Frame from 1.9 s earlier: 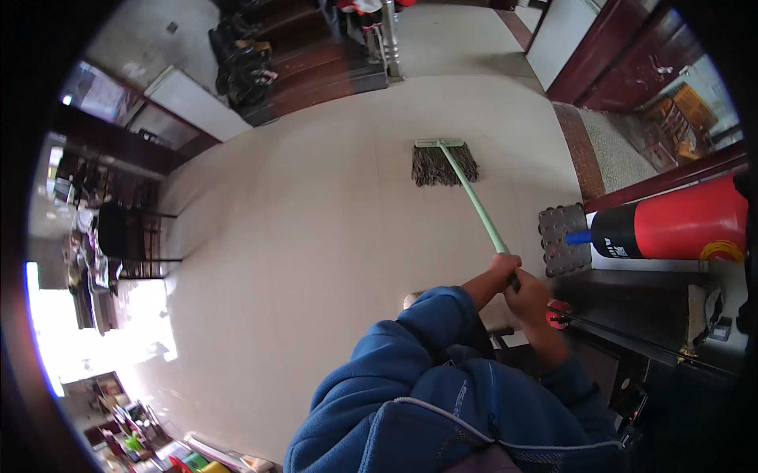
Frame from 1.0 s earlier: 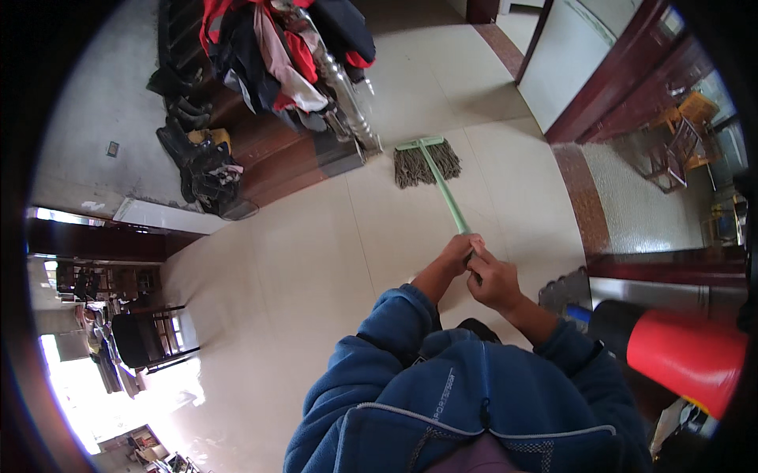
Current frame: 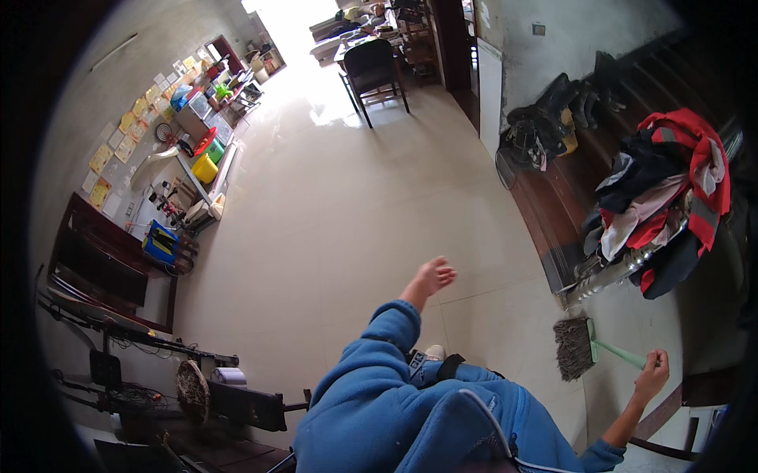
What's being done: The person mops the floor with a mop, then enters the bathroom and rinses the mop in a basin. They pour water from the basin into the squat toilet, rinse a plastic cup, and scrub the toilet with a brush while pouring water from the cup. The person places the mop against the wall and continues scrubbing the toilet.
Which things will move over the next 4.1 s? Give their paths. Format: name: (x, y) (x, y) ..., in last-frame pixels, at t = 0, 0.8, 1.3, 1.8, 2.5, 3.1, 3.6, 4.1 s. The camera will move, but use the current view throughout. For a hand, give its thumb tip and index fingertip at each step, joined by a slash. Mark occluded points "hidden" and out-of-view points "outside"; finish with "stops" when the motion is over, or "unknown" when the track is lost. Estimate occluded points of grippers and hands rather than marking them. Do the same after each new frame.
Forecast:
string mop with green handle: (589, 346) (577, 347) (576, 347) (573, 346) (597, 338) (632, 346) (674, 322) (703, 297)
left hand: (442, 258)/(446, 263) (400, 320)/(401, 323) (399, 331)/(399, 332) (397, 328)/(401, 327) (458, 301)/(457, 304) (588, 388)/(584, 383) (636, 360)/(633, 357) (679, 332)/(677, 329)
right hand: (654, 352)/(652, 356) (641, 360)/(637, 367) (633, 367)/(630, 372) (623, 371)/(620, 375) (537, 403)/(539, 401) (572, 403)/(574, 397) (642, 363)/(641, 362) (693, 329)/(692, 327)

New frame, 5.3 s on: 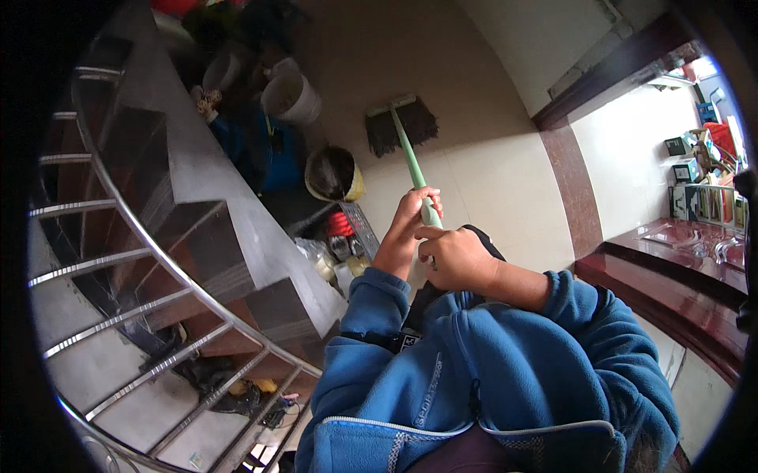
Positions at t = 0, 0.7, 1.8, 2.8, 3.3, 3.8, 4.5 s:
string mop with green handle: (400, 129) outside (327, 8) (438, 201) (482, 317) (518, 390) (545, 446)
left hand: (435, 187)/(430, 195) (326, 94)/(337, 98) (358, 109)/(362, 114) (509, 271)/(488, 266) (528, 352)/(510, 349) (549, 397)/(546, 398) (600, 432)/(596, 440)
right hand: (431, 265)/(434, 264) (357, 5)/(357, 6) (402, 92)/(402, 74) (567, 354)/(562, 324) (568, 421)/(570, 401) (584, 445)/(583, 433) outside/(618, 471)

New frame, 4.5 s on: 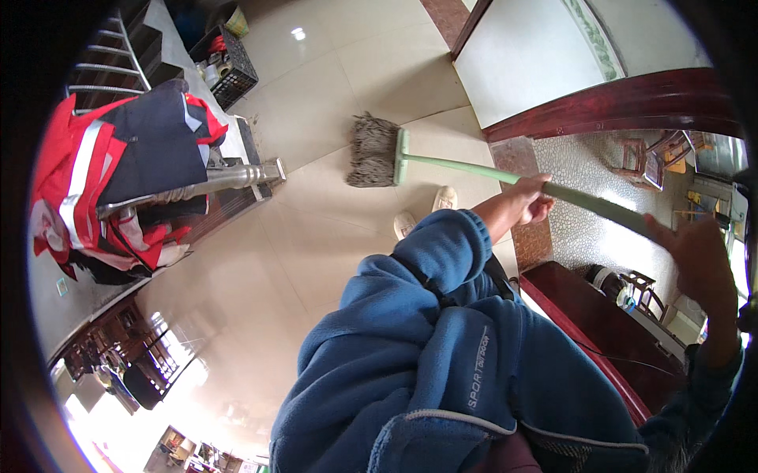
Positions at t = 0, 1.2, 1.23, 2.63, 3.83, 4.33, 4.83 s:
string mop with green handle: (394, 155) (463, 101) (462, 97) outside hidden hidden hidden
left hand: (548, 172)/(550, 194) (573, 150)/(572, 158) (569, 149)/(568, 157) outside outside unknown
right hand: (684, 252)/(655, 215) (664, 254)/(670, 242) (660, 253)/(666, 240) outside unknown

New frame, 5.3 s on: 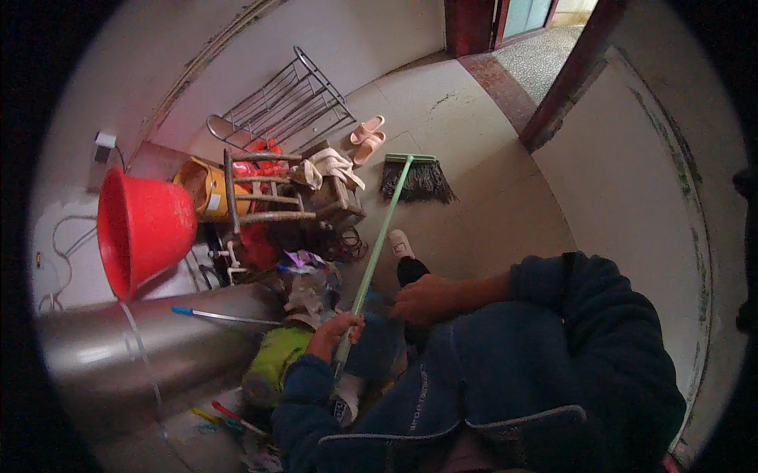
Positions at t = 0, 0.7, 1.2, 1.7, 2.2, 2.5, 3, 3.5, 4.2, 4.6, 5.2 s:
string mop with green handle: (406, 177) (406, 76) (438, 42) (473, 16) (479, 27) (461, 48) (460, 35) (426, 51) (442, 110) (450, 125) (478, 57)
left hand: (358, 317)/(359, 325) (324, 164)/(320, 164) (344, 82)/(339, 81) (436, 41)/(432, 40) (458, 84)/(454, 87) (438, 117)/(436, 118) (427, 92)/(424, 95) (405, 123)/(401, 127) (475, 170)/(473, 174) (435, 186)/(430, 183) (454, 99)/(452, 97)
right hand: (414, 320)/(409, 311) (382, 146)/(383, 144) (410, 73)/(410, 72) (428, 46)/(431, 50) (420, 72)/(441, 82) (399, 96)/(429, 101) (397, 78)/(421, 77) (384, 114)/(401, 106) (437, 197)/(471, 187) (314, 257)/(362, 270) (402, 103)/(408, 107)

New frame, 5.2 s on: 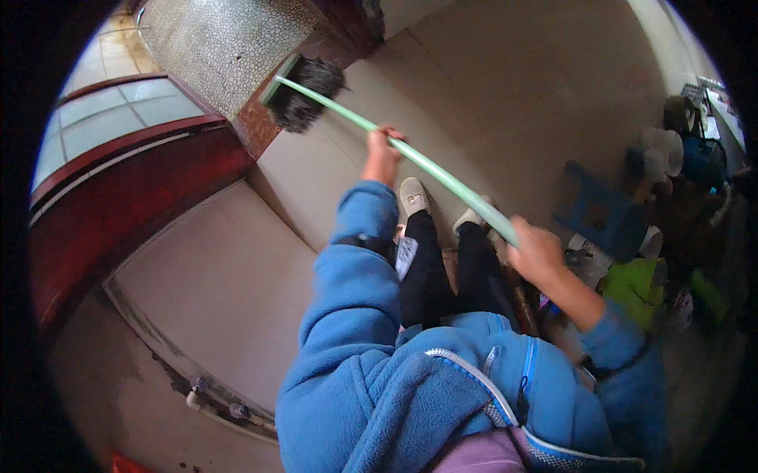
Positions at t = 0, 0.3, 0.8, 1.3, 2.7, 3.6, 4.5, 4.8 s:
string mop with green handle: (306, 91) (266, 76) (372, 146) (568, 192) (361, 65) (608, 106) (615, 40) (548, 39)
left hand: (388, 126)/(387, 131) (340, 122)/(340, 127) (447, 208)/(440, 208) (631, 185)/(633, 189) (410, 97)/(406, 106) (628, 131)/(630, 136) (670, 82)/(672, 84) (604, 63)/(609, 65)
right hand: (517, 246)/(518, 234) (445, 236)/(448, 216) (580, 310)/(570, 280) (729, 271)/(734, 249) (578, 152)/(580, 147) (731, 207)/(726, 182) unknown

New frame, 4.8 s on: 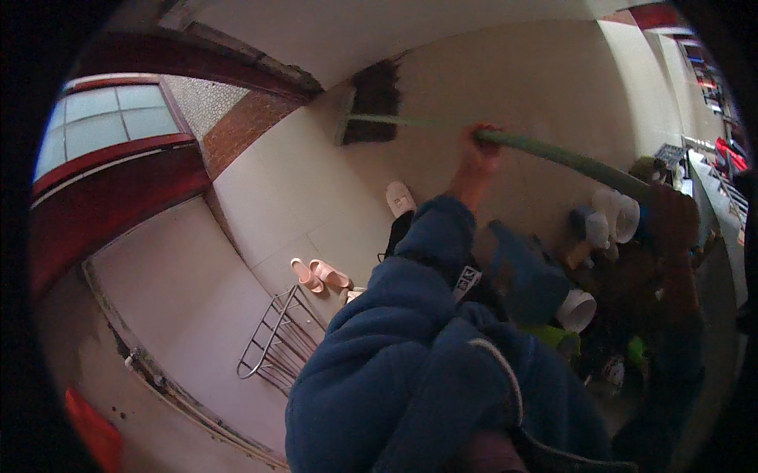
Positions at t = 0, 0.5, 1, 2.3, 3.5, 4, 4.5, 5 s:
string mop with green handle: (373, 115) (244, 151) (256, 144) (534, 110) (260, 177) (184, 174) (120, 135) (113, 63)
left hand: (473, 124)/(479, 126) (304, 158)/(302, 167) (331, 180)/(331, 181) (622, 155)/(623, 160) (352, 145)/(355, 150) (272, 160)/(273, 165) (175, 134)/(180, 136) (137, 67)/(147, 63)
right hand: (658, 210)/(658, 188) (423, 227)/(424, 208) (435, 261)/(414, 229) (717, 264)/(722, 261) (518, 169)/(510, 151) (290, 281)/(300, 261) (115, 197)/(128, 186) (110, 83)/(114, 80)

